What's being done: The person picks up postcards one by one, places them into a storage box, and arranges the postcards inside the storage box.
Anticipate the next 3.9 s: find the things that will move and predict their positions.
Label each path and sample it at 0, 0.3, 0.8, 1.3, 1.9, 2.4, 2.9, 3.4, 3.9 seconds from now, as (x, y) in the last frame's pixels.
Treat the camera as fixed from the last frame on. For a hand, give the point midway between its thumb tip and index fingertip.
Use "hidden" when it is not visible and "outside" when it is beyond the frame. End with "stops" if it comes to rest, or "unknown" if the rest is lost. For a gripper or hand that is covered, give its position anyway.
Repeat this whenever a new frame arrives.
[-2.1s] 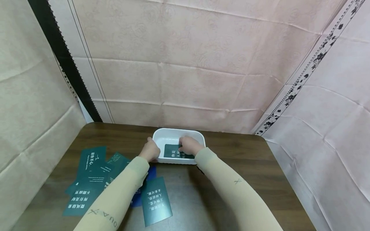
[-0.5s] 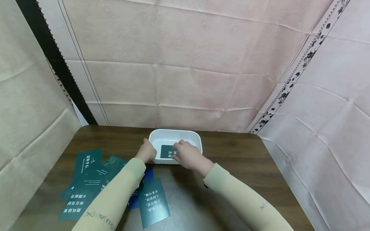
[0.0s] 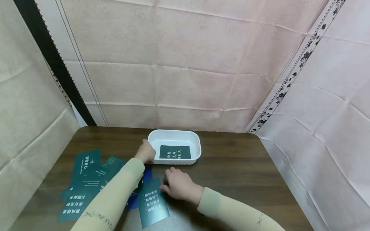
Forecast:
green postcard with small white text: (153, 202) (152, 202) (153, 202) (158, 200) (161, 200) (162, 200) (163, 199) (164, 199) (168, 197)
right hand: (162, 183) (158, 190) (156, 195) (164, 194) (165, 195) (166, 195) (167, 194) (166, 194) (170, 189)

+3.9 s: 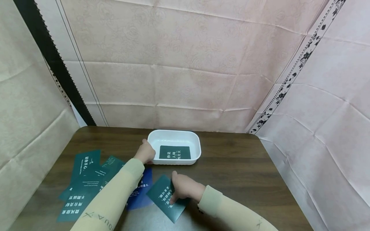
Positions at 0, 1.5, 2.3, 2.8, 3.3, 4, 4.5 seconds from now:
green postcard with small white text: (168, 198) (187, 149) (177, 148) (175, 149) (174, 152) stops
right hand: (170, 190) (187, 140) (176, 140) (174, 144) (172, 149) stops

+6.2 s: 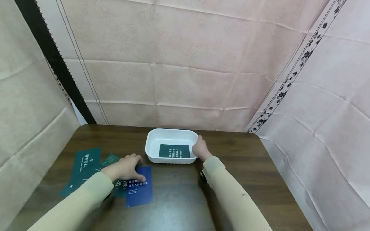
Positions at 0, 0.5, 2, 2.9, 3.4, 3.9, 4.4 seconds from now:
blue postcard: (139, 186) (139, 186) (133, 190) (138, 166) (153, 141) (168, 144) (172, 149)
left hand: (143, 170) (145, 178) (136, 173) (132, 147) (140, 132) (158, 135) (163, 143)

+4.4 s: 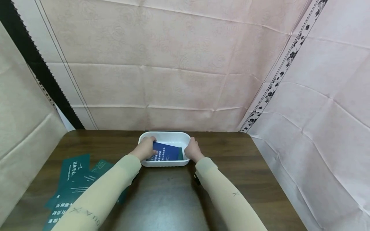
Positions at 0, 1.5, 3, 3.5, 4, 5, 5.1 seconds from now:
green postcard with four large characters: (123, 196) (123, 196) (123, 196) (108, 184) (109, 184) (113, 185) (113, 185)
left hand: (155, 146) (156, 152) (118, 172) (124, 177) stops

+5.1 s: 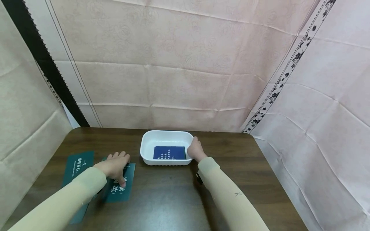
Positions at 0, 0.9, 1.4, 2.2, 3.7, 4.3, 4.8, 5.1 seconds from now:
green postcard with four large characters: (120, 182) (120, 186) (119, 191) (140, 159) (164, 146) (170, 150) stops
left hand: (128, 174) (125, 171) (121, 171) (130, 144) (156, 138) (159, 146) (159, 151) (158, 150)

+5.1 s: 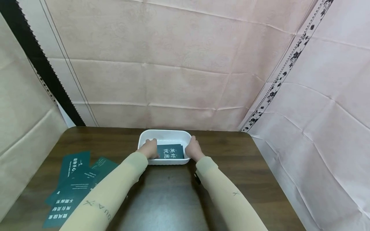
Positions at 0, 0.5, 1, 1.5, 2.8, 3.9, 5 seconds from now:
left hand: (156, 150) (157, 149) (157, 148) (143, 140) (83, 168) (84, 185) (82, 186)

